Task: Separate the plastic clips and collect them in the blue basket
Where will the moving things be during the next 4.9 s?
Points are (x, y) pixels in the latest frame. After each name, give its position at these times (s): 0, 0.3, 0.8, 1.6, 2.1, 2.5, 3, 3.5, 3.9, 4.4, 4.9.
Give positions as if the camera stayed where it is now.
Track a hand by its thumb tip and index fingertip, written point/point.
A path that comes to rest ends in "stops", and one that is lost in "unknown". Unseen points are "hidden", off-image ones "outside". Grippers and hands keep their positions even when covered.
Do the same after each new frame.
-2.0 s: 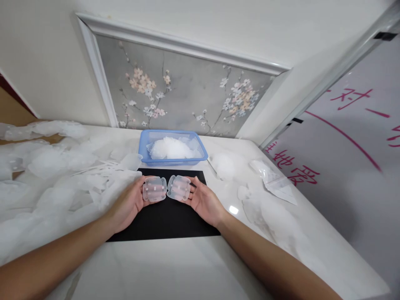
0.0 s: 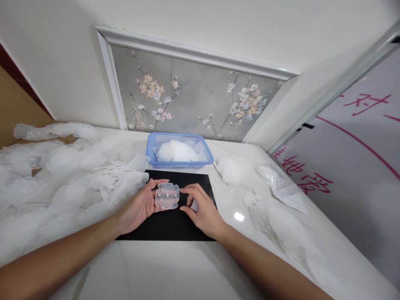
stack of translucent plastic clips: (194, 205) (193, 206) (189, 212) (205, 204) (209, 202) (209, 203) (209, 203) (209, 203) (208, 202) (204, 203) (195, 208)
translucent plastic clip: (167, 196) (167, 196) (168, 198) (184, 192) (190, 193) (189, 193) (189, 194) (189, 194) (189, 194) hidden hidden
translucent plastic clip: hidden hidden hidden (147, 189) (171, 199) (168, 200) (165, 190) (166, 188) (164, 191) (165, 193) (166, 195)
left hand: (155, 177)/(169, 180) (155, 177)/(169, 181) (156, 179)/(171, 184) (156, 186)/(155, 167) (166, 213)/(172, 214) (165, 202)/(166, 191) (160, 188)/(162, 183) (162, 187)/(167, 183) (163, 189)/(167, 183) (160, 178)/(169, 182) (160, 179)/(170, 183)
right hand: (184, 206)/(179, 193) (185, 204)/(179, 193) (180, 209)/(170, 208) (192, 185)/(189, 182) (195, 183)/(193, 183) (195, 185)/(191, 183) (195, 184)/(191, 184) (197, 182)/(191, 184) (199, 179)/(191, 184) (197, 183)/(196, 189) (183, 208)/(178, 192)

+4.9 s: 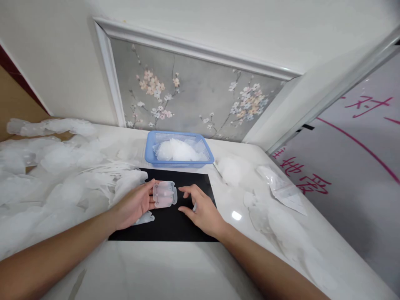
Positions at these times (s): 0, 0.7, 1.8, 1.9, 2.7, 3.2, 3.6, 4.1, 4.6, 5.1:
stack of translucent plastic clips: (194, 208) (197, 211) (208, 212) (208, 212) (195, 213) (209, 210) stops
translucent plastic clip: (165, 194) (171, 195) (184, 197) (184, 197) hidden hidden hidden hidden hidden hidden
translucent plastic clip: (144, 218) (144, 218) (158, 198) (158, 198) (166, 206) (187, 198) stops
translucent plastic clip: hidden hidden hidden hidden hidden hidden (160, 194) (155, 195) (155, 196) (167, 213)
left hand: (159, 178)/(169, 183) (165, 186)/(170, 181) (153, 175)/(165, 181) (151, 174)/(165, 180) (156, 181)/(171, 182) (149, 185)/(154, 190) (162, 209)/(169, 203) (155, 198)/(160, 194) (162, 199)/(166, 200) (168, 197)/(168, 204)
right hand: (182, 208)/(178, 191) (184, 198)/(183, 201) (192, 193)/(189, 184) (192, 193)/(188, 185) (179, 206)/(174, 208) (193, 188)/(188, 188) stops

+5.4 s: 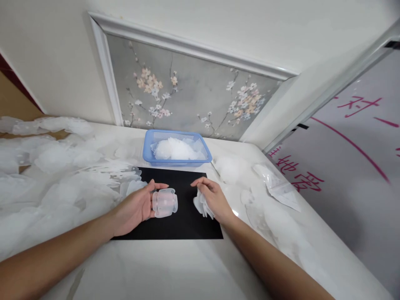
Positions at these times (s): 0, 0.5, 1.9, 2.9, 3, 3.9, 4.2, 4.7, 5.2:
stack of translucent plastic clips: (203, 204) (188, 214) (207, 209) (201, 214) (204, 211) (209, 213) (206, 210) (193, 214) (206, 214)
translucent plastic clip: (165, 203) (164, 203) (186, 192) hidden hidden hidden hidden hidden hidden
translucent plastic clip: hidden hidden (170, 206) (182, 194) (185, 191) (182, 196) (185, 195) hidden hidden
translucent plastic clip: hidden hidden hidden hidden hidden (160, 189) (162, 191) (163, 194) (180, 195)
left hand: (158, 179)/(167, 187) (154, 177)/(168, 186) (168, 197)/(176, 197) (162, 202)/(174, 192) (150, 208)/(166, 200) (160, 184)/(161, 184) (158, 187)/(163, 183) (158, 191)/(166, 185) (148, 194)/(157, 188)
right hand: (195, 181)/(193, 187) (178, 210)/(172, 200) (193, 187)/(189, 185) (188, 188)/(186, 187) (191, 189)/(187, 184) (196, 199)/(184, 182) (193, 191)/(188, 185) (182, 204)/(177, 194) (186, 193)/(186, 189)

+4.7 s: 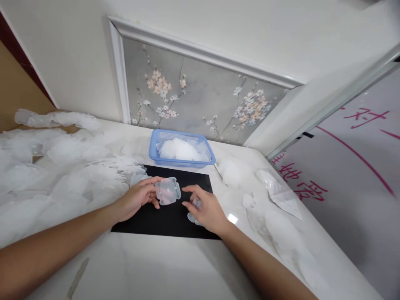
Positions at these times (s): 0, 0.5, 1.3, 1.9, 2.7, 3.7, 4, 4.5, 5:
stack of translucent plastic clips: (195, 212) (208, 213) (208, 210) (187, 215) (212, 211) (201, 219) (213, 211) (217, 211) (210, 203)
translucent plastic clip: (168, 191) (184, 193) (189, 192) hidden hidden hidden hidden hidden hidden
translucent plastic clip: hidden (153, 186) (170, 200) (168, 195) (187, 191) hidden hidden hidden hidden
translucent plastic clip: hidden hidden hidden hidden (164, 191) (181, 191) (187, 189) stops
left hand: (163, 187)/(171, 182) (153, 190)/(161, 185) (170, 190)/(175, 193) (164, 177)/(175, 188) (167, 185)/(168, 188) (159, 199)/(170, 182) unknown
right hand: (185, 202)/(180, 192) (190, 192)/(189, 188) (196, 187)/(194, 184) (182, 206)/(174, 204) (196, 190)/(193, 183) (186, 191)/(186, 202) (194, 193)/(193, 193) (198, 190)/(195, 186) (194, 178)/(196, 185)

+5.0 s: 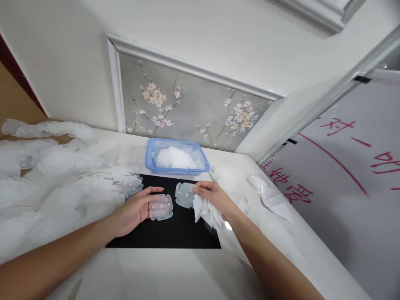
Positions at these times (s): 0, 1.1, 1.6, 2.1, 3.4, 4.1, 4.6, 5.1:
stack of translucent plastic clips: (208, 211) (202, 157) stops
translucent plastic clip: (161, 208) (164, 209) (177, 202) (185, 200) (184, 200) (185, 200) (186, 199) (189, 196)
translucent plastic clip: hidden hidden hidden (156, 205) (163, 200) (161, 193) (161, 193) (162, 190)
left hand: (161, 193)/(165, 188) (163, 191)/(168, 187) (131, 202)/(149, 194) (155, 199)/(154, 202) (159, 215)/(173, 188) (157, 181)/(166, 185) (157, 179)/(167, 185) (164, 191)/(167, 191)
right hand: (192, 186)/(193, 194) (173, 210)/(173, 196) (186, 199)/(179, 191) (187, 195)/(188, 201) (193, 193)/(186, 190) (196, 189)/(187, 190) (187, 207)/(187, 190) (198, 186)/(190, 185)

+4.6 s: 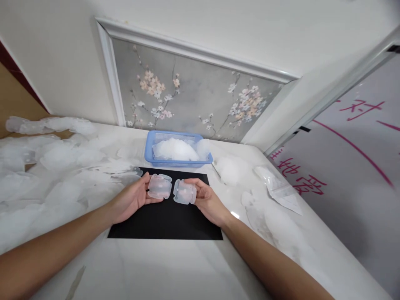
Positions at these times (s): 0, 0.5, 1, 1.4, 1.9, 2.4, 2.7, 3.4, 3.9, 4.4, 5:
translucent plastic clip: (185, 192) (188, 189) (188, 191) (167, 185) hidden hidden hidden hidden hidden hidden hidden
pile of translucent plastic clips: (111, 175) (111, 175) (111, 175) (111, 175) (104, 188) (139, 183) (140, 180) (130, 174) (126, 174) stops
left hand: (155, 173)/(166, 178) (162, 185)/(165, 184) (156, 177)/(160, 187) (158, 186)/(159, 213) (166, 217)/(167, 224) (166, 230)/(179, 216) (163, 217)/(178, 207) (134, 190)/(158, 181) (152, 191)/(160, 194) (166, 197)/(171, 187) (162, 192)/(164, 188)
right hand: (186, 201)/(186, 183) (197, 179)/(189, 177) (201, 177)/(188, 178) (169, 176)/(171, 174) (108, 209)/(93, 179) (166, 189)/(144, 178) (172, 192)/(169, 180) (201, 193)/(190, 184) (196, 191)/(194, 184) (201, 185)/(196, 181) (201, 187)/(193, 185)

